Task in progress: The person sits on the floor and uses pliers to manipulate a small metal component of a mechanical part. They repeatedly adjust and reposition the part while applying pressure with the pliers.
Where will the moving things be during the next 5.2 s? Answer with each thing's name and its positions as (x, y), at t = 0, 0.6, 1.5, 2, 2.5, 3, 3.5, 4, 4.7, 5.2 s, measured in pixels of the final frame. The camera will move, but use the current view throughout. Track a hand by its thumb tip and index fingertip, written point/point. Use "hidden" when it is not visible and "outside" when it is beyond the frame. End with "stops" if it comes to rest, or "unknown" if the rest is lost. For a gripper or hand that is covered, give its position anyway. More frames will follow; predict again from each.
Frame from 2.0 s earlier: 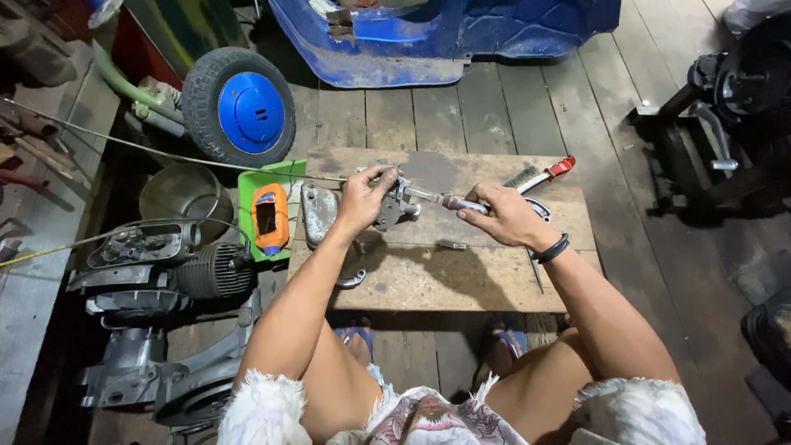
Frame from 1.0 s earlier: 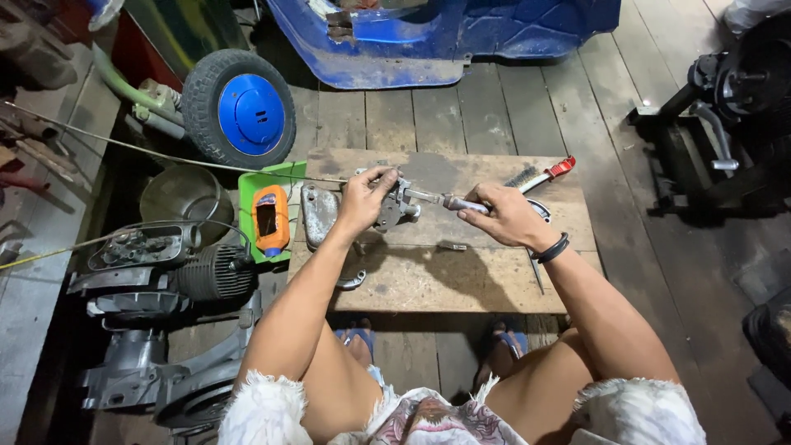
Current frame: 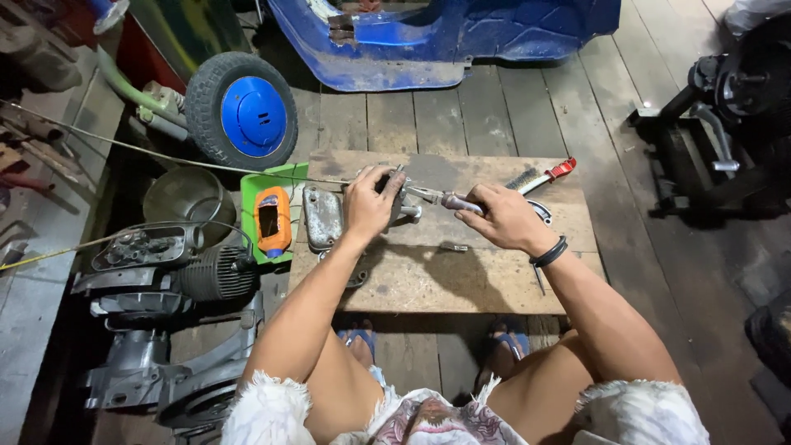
long-nose pliers with purple handles: (446, 199) (452, 197) (485, 178) (479, 194) (469, 183) (446, 202) stops
gray metal mechanical housing with cable: (394, 203) (392, 201) (397, 202) (392, 199) (389, 185) (388, 188) (386, 185) (389, 184) (389, 189) (390, 193)
left hand: (401, 175)/(398, 173) (391, 169)/(387, 166) (384, 167)/(378, 172) (383, 167)/(389, 171) (375, 149)/(385, 156) (393, 166)/(399, 167) (393, 171)/(400, 170) (401, 177)/(403, 172) (397, 168)/(399, 168) (399, 168)/(400, 169)
right hand: (461, 216)/(471, 207) (470, 211)/(473, 207) (500, 192)/(497, 197) (492, 210)/(495, 218) (481, 212)/(493, 206) (460, 220)/(472, 214) stops

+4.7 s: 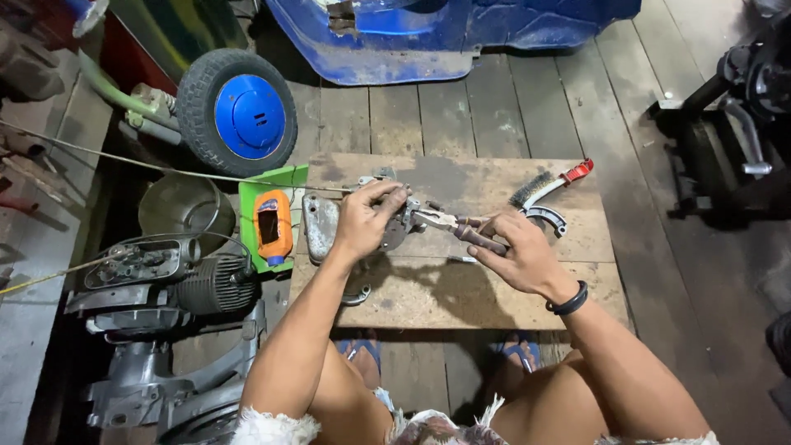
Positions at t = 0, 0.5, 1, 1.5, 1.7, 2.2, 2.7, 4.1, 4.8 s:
left hand: (401, 195)/(403, 194) (404, 196)/(405, 194) (403, 195)/(406, 196) (417, 198)/(412, 192) (406, 197)/(407, 197) (405, 197)/(408, 198) (406, 196)/(409, 196) (418, 200)/(413, 195) (399, 191)/(404, 194)

